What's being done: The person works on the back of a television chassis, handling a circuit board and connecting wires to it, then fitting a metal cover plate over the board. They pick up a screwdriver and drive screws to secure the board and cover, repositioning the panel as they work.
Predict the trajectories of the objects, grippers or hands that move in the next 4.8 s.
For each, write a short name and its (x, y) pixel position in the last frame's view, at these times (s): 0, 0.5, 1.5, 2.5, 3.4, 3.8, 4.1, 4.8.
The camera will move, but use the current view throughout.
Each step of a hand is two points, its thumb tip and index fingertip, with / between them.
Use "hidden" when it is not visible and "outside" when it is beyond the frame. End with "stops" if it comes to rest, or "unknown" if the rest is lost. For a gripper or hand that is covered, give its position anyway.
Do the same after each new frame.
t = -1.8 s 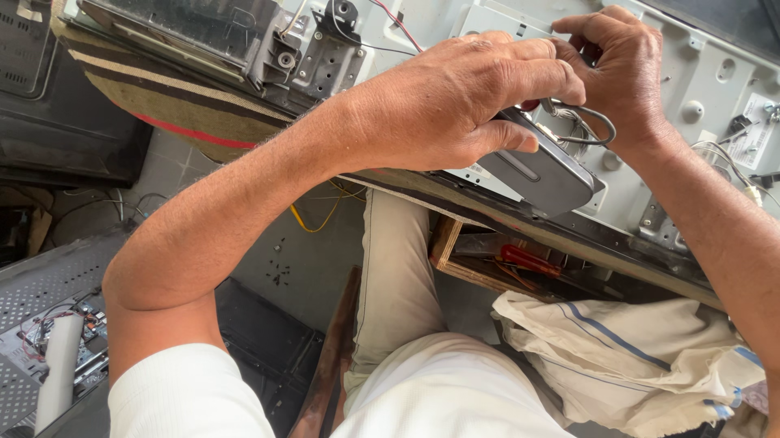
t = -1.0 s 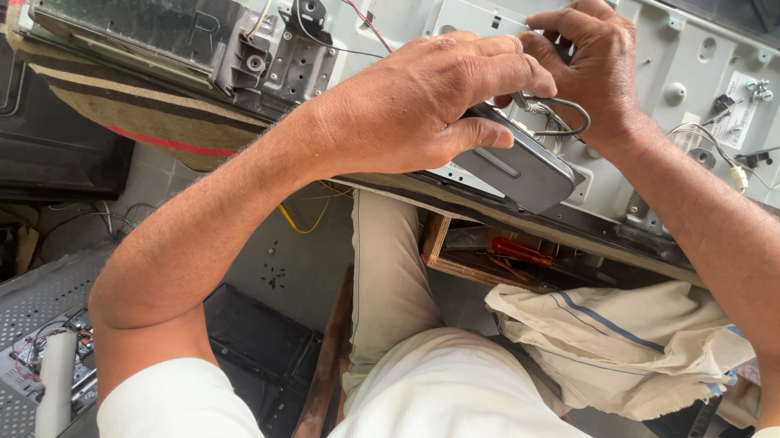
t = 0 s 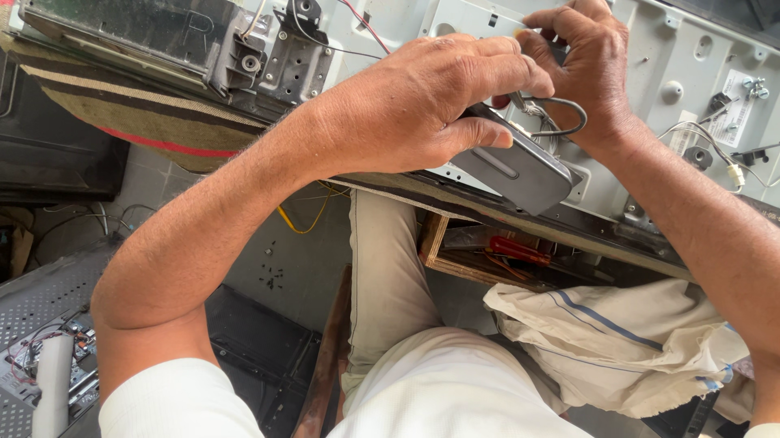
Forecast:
dark grey plastic module with cables: (514, 163) (524, 155) (523, 156) (521, 160) (516, 162) (507, 165) (485, 188) (462, 204)
grey metal cover plate: (475, 22) (469, 14) (473, 15) (475, 20) (479, 24) (483, 31) (507, 82) (504, 93)
left hand: (506, 144)/(547, 91) (516, 132)/(556, 75) (516, 133)/(557, 74) (514, 139)/(555, 81) (510, 138)/(547, 85) (502, 141)/(543, 84) (470, 176)/(513, 121) (450, 173)/(467, 87)
right hand: (529, 40)/(533, 35) (533, 31)/(534, 29) (539, 38)/(543, 40) (541, 44)/(543, 46) (541, 43)/(542, 47) (548, 43)/(553, 34) (589, 70)/(586, 57) (577, 97)/(574, 62)

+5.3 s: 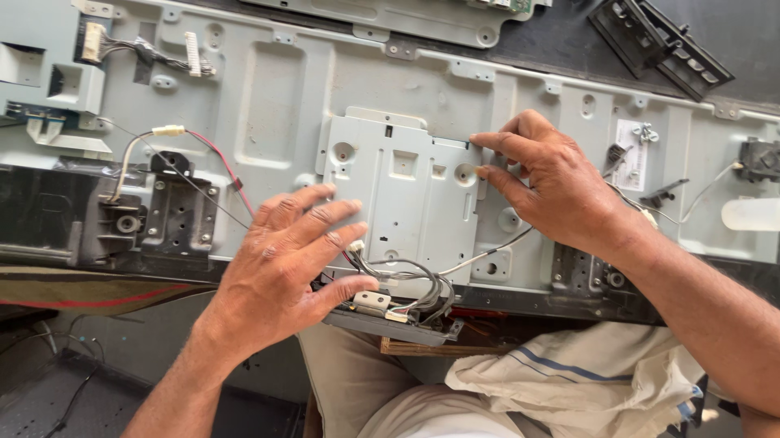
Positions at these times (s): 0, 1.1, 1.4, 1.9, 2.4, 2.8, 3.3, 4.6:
dark grey plastic module with cables: (385, 321) (385, 321) (385, 321) (385, 321) (385, 321) (385, 321) (385, 321) (413, 327)
left hand: (372, 288)/(361, 229) (341, 234)/(329, 225) (342, 235)/(330, 221) (377, 274)/(379, 208) (379, 282)/(386, 215) (378, 288)/(387, 215) (381, 289)/(389, 219) (386, 341)/(392, 302)
right hand: (484, 175)/(472, 141) (384, 151)/(383, 111) (383, 152)/(383, 108) (441, 240)/(454, 149) (447, 247)/(455, 158) (468, 253)/(481, 160) (471, 263)/(479, 169) (469, 318)/(472, 266)

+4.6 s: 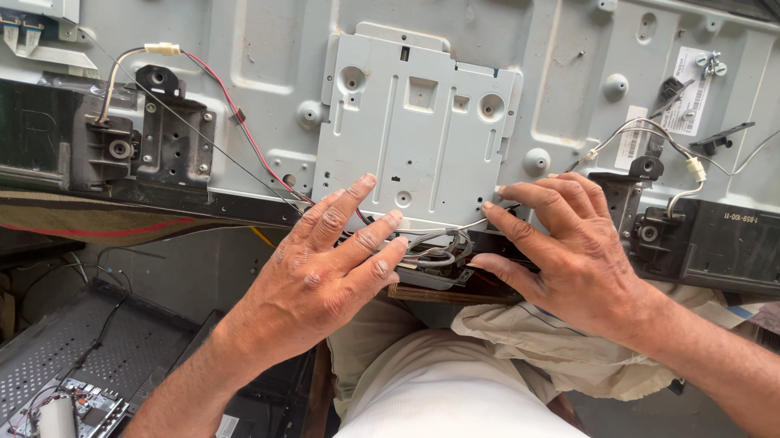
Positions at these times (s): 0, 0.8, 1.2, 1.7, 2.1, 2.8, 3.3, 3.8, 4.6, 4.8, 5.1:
dark grey plastic module with cables: (420, 273) (415, 274) (420, 275) (416, 277) (416, 277) (390, 264) stops
grey metal cover plate: (414, 140) (416, 140) (415, 138) (413, 141) (414, 141) (406, 166) stops
white cloth with blue stripes: (597, 359) (597, 359) (597, 359) (597, 359) (597, 359) (597, 359) (620, 328) (641, 366) (640, 349) (651, 345) (634, 355)
left hand: (392, 285)/(400, 246) (400, 263)/(397, 232) (396, 264)/(396, 228) (400, 261)/(397, 228) (398, 262)/(395, 229) (408, 272)/(381, 206) (508, 344)/(523, 332) (515, 369)/(530, 360) (492, 366)/(509, 358) (493, 360)/(505, 356) (521, 360)/(515, 354)
right hand: (481, 267)/(489, 212) (501, 207)/(484, 189) (503, 208)/(487, 189) (506, 155)/(520, 94) (481, 125)/(494, 58) (569, 315)/(576, 308) (560, 317)/(553, 290) (562, 346)/(583, 363) (534, 353)/(546, 353) (534, 352)/(546, 353) (543, 347)/(551, 339)

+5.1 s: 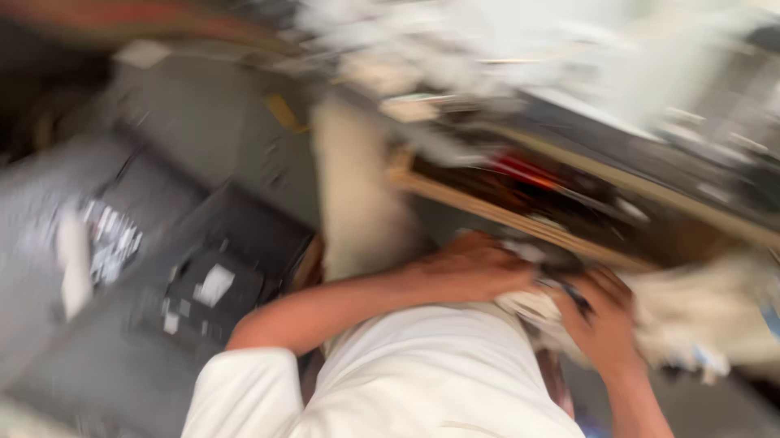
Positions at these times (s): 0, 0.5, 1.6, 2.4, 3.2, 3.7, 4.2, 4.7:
white cloth with blue stripes: (658, 316) (600, 328) (661, 340) (601, 338) (586, 321) (587, 322) (654, 341) (669, 407)
left hand: (521, 290)/(516, 284) (487, 282)/(502, 276) (493, 293)/(470, 281) (520, 241)/(526, 239) (442, 144)/(438, 137) (447, 143)/(440, 134) (448, 136)/(453, 126) (454, 114)/(460, 74)
right hand: (550, 287)/(562, 281) (539, 280)/(540, 271) (517, 303)/(543, 271) (538, 371)/(550, 350) (531, 357)/(545, 345) (530, 359)/(544, 338) (598, 365)/(676, 351) (654, 428)/(665, 429)

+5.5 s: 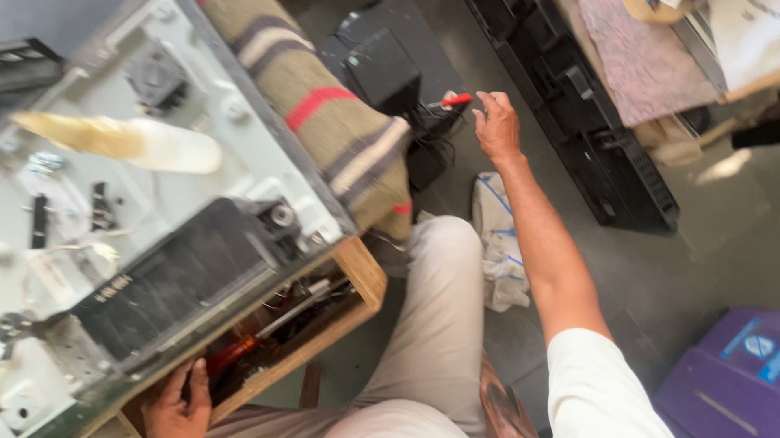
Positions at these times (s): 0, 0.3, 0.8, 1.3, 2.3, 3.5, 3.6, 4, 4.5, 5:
grey metal cover plate: outside outside outside outside outside outside outside outside outside (14, 349)
small red screwdriver: (455, 100) (446, 101) hidden hidden outside hidden hidden hidden hidden hidden
left hand: (202, 361)/(192, 350) (214, 369)/(208, 355) (234, 368)/(225, 350) (221, 381)/(219, 372) (238, 351)/(231, 334) outside outside outside (8, 381)/outside (34, 382)/outside
right hand: (466, 100)/(470, 79) (437, 90)/(425, 80) (436, 96)/(443, 91) (563, 172)/(577, 162) outside outside outside (29, 224)/(34, 212) (21, 224)/(28, 216) outside

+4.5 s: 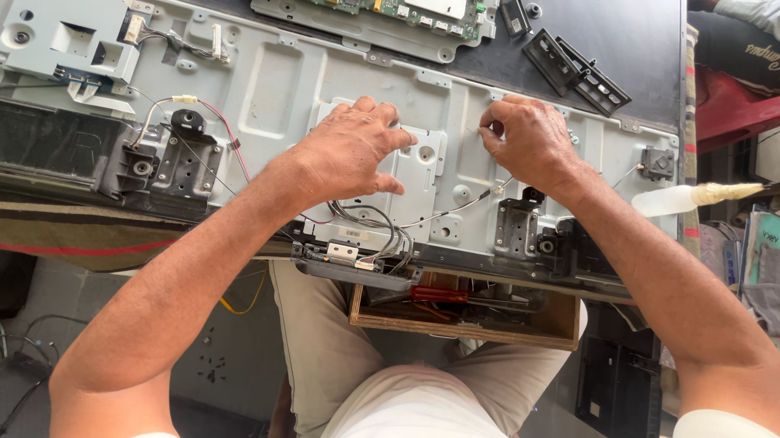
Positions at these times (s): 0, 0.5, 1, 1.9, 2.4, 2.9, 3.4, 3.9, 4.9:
small red screwdriver: hidden hidden hidden hidden (497, 108) (461, 130) (459, 130) (456, 132) (442, 143)
small silver screw: (479, 130) (446, 145) (436, 152) (431, 148) hidden hidden hidden hidden hidden
left hand: (397, 194)/(410, 143) (394, 207)/(407, 136) stops
right hand: (485, 131)/(488, 130) (451, 151)/(453, 149) (441, 158)/(440, 153) (454, 159)/(438, 149) (475, 113)/(474, 105) (453, 122)/(460, 118) (449, 123)/(455, 120) (443, 130)/(451, 125) (429, 152)/(439, 140)

